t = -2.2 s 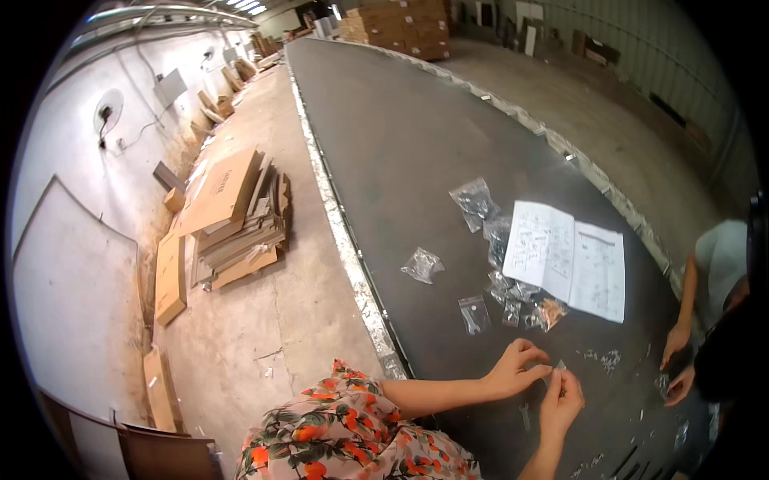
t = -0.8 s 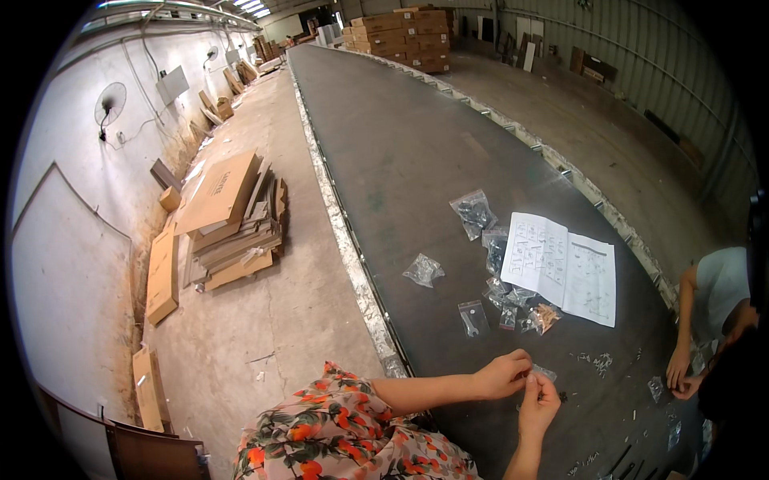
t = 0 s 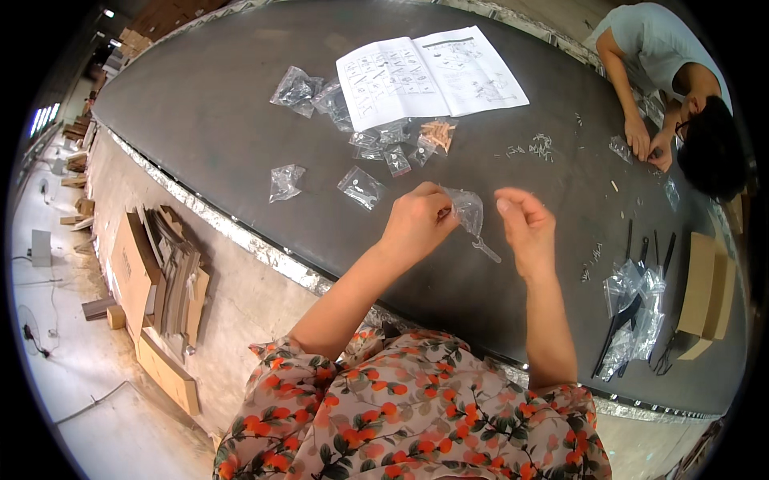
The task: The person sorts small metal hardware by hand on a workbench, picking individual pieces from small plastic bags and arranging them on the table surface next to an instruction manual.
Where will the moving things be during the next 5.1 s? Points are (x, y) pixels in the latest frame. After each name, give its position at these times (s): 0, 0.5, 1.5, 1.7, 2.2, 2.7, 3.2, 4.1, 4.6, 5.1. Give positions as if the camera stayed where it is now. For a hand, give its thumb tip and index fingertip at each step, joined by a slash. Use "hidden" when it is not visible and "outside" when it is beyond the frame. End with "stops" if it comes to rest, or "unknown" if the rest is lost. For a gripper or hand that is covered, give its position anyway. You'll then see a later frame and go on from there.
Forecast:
small clear plastic bag: (466, 210) (463, 205) (466, 226) (468, 220) (468, 235) (472, 242) (479, 233) (493, 240) (506, 225) (508, 222)
bunch of small silver screws: hidden hidden hidden hidden (510, 244) hidden hidden hidden (514, 210) (515, 211)
left hand: (453, 213)/(448, 205) (458, 228)/(459, 220) (455, 225)/(472, 206) (457, 248)/(477, 200) (469, 260)/(475, 219) (468, 263)/(474, 228) (462, 237)/(473, 206) (484, 247)/(490, 218) unknown
right hand: (497, 204)/(496, 199) (465, 215)/(469, 223) (470, 229)/(468, 225) (479, 224)/(474, 224) (478, 244)/(480, 240) (482, 234)/(482, 242) (485, 211)/(490, 220) (508, 221)/(501, 223) (521, 204)/(513, 209) (526, 200)/(516, 207)

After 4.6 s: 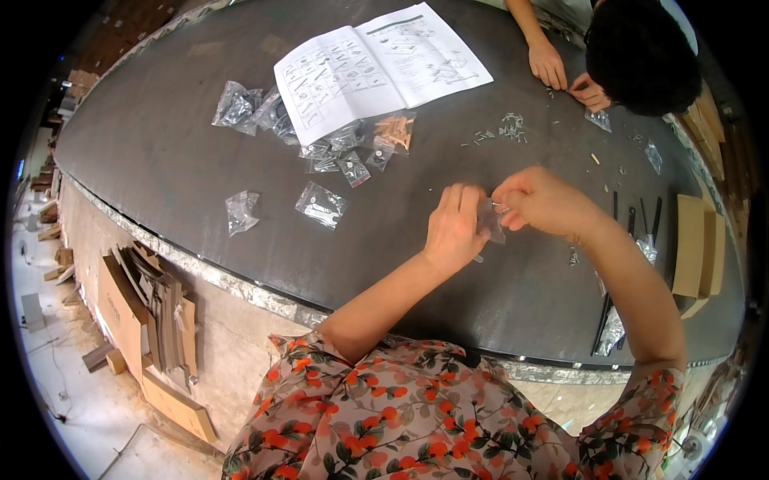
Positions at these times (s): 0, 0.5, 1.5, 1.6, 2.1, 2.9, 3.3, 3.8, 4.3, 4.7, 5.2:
small clear plastic bag: (490, 221) (492, 217) (498, 217) (499, 221) (503, 231) (499, 231) (497, 236) (505, 250) stops
bunch of small silver screws: (497, 204) (500, 206) (516, 189) (515, 192) (524, 184) (524, 213) (517, 238) stops
right hand: (505, 197)/(497, 201) (510, 194)/(500, 201) (523, 168)/(504, 162) (524, 172)/(508, 164) (534, 153)/(518, 151) (539, 210)/(524, 197) (538, 210)/(522, 201) (522, 214)/(504, 203) (526, 219)/(507, 209) (540, 213)/(522, 199) (546, 229)/(529, 211)

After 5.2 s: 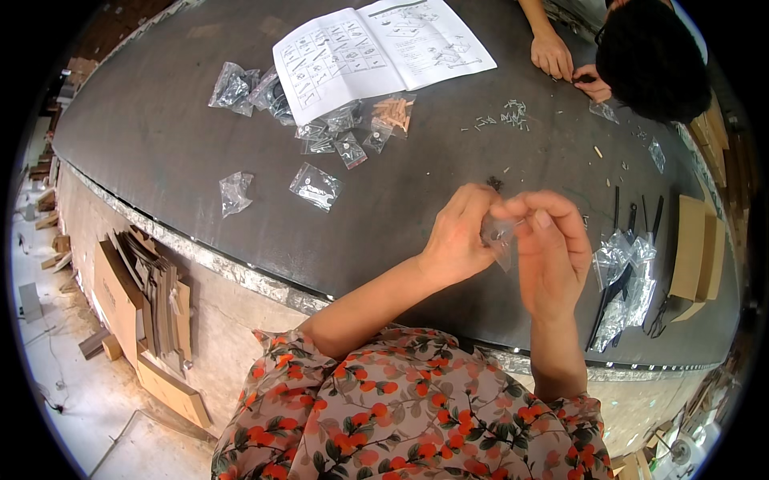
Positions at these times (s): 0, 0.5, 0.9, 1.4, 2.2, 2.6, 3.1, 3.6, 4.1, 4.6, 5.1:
small clear plastic bag: (499, 240) (495, 230) (474, 219) (483, 219) (472, 209) (407, 184) (423, 178) (423, 182) stops
left hand: (500, 232)/(500, 206) (495, 230)/(491, 201) (467, 232)/(465, 200) (499, 238)/(483, 205) (488, 231)/(470, 196) (439, 202)/(416, 175) (449, 184)/(431, 157) (448, 186)/(433, 159) stops
right hand: (544, 219)/(527, 199) (563, 184)/(550, 164) (519, 207)/(507, 193) (508, 201)/(504, 182) (540, 182)/(538, 164) (529, 145)/(538, 129) (521, 141)/(525, 136) (521, 137)/(527, 129) (526, 145)/(527, 138) (530, 120)/(526, 112) (537, 140)/(535, 136)

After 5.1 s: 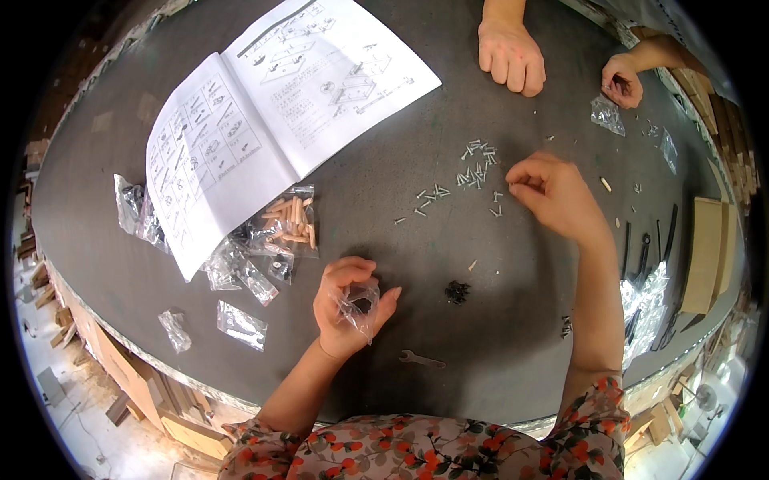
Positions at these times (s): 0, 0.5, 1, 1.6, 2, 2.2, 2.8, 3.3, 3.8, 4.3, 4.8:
small clear plastic bag: (357, 306) (358, 305) (358, 306) (359, 304) (360, 304) (360, 305) (359, 293) (355, 276) (351, 266) stops
bunch of small silver screws: hidden hidden hidden (482, 175) (484, 178) (486, 181) (502, 204) (497, 205) (496, 202) (498, 201) (543, 228)
left hand: (393, 293)/(364, 273) (395, 292)/(366, 275) (395, 292)/(366, 275) (396, 292)/(367, 275) (396, 292)/(367, 276) (396, 291)/(367, 275) (392, 287)/(368, 272) (386, 273)/(363, 259) stops
right hand: (518, 188)/(515, 180) (501, 167)/(502, 162) (503, 173)/(502, 164) (502, 179)/(497, 163) (498, 183)/(495, 173) (499, 186)/(499, 179) (507, 231)/(524, 189) (495, 209)/(498, 200) (493, 209)/(498, 201) (494, 211)/(497, 201) (533, 222)/(536, 219)

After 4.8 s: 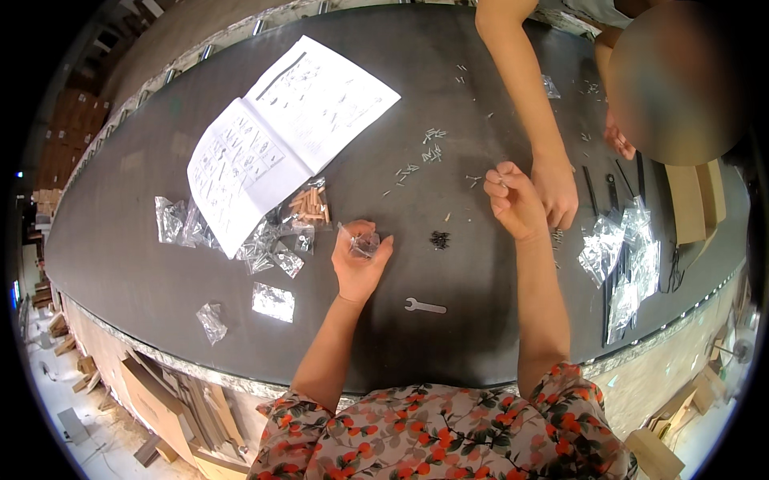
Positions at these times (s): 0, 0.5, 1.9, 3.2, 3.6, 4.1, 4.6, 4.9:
small clear plastic bag: (363, 244) (365, 242) (367, 242) (367, 242) (388, 243) (425, 259) (424, 263) (426, 257)
bunch of small silver screws: (501, 182) (493, 187) (479, 183) (501, 195) hidden hidden hidden (446, 246)
left hand: (388, 241)/(369, 231) (390, 240)/(371, 230) (391, 240)/(372, 232) (391, 239)/(371, 230) (412, 250)/(383, 229) (422, 256)/(406, 232) (419, 258)/(412, 237) (426, 254)/(412, 237)
right hand: (492, 180)/(493, 177) (497, 190)/(502, 192) (481, 182)/(484, 181) (507, 175)/(496, 181) (474, 177)/(480, 178) (411, 208)/(410, 215) (405, 225)/(404, 240) (445, 205)/(428, 226)

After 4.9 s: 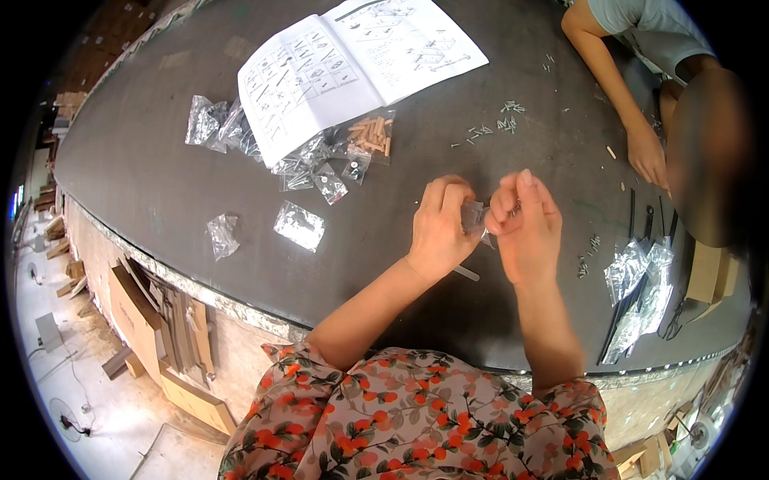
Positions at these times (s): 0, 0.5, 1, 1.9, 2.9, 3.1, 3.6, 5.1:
small clear plastic bag: (476, 221) (476, 220) (482, 232) (480, 227) (484, 229) (486, 228) (487, 227) (459, 215)
bunch of small silver screws: (511, 214) (525, 226) hidden hidden (524, 221) (519, 222) (529, 219) hidden
left hand: (475, 219)/(470, 197) (477, 222)/(467, 195) (489, 267)/(486, 205) (502, 259)/(489, 199) (497, 263)/(493, 199) (499, 262)/(492, 197) (496, 261)/(496, 202) (480, 251)/(463, 186)
right hand: (521, 174)/(499, 188) (544, 195)/(524, 208) (552, 192)/(529, 224) (560, 195)/(538, 210) (566, 212)/(530, 205) (566, 213)/(532, 205) (569, 216)/(531, 209) (472, 221)/(477, 210)

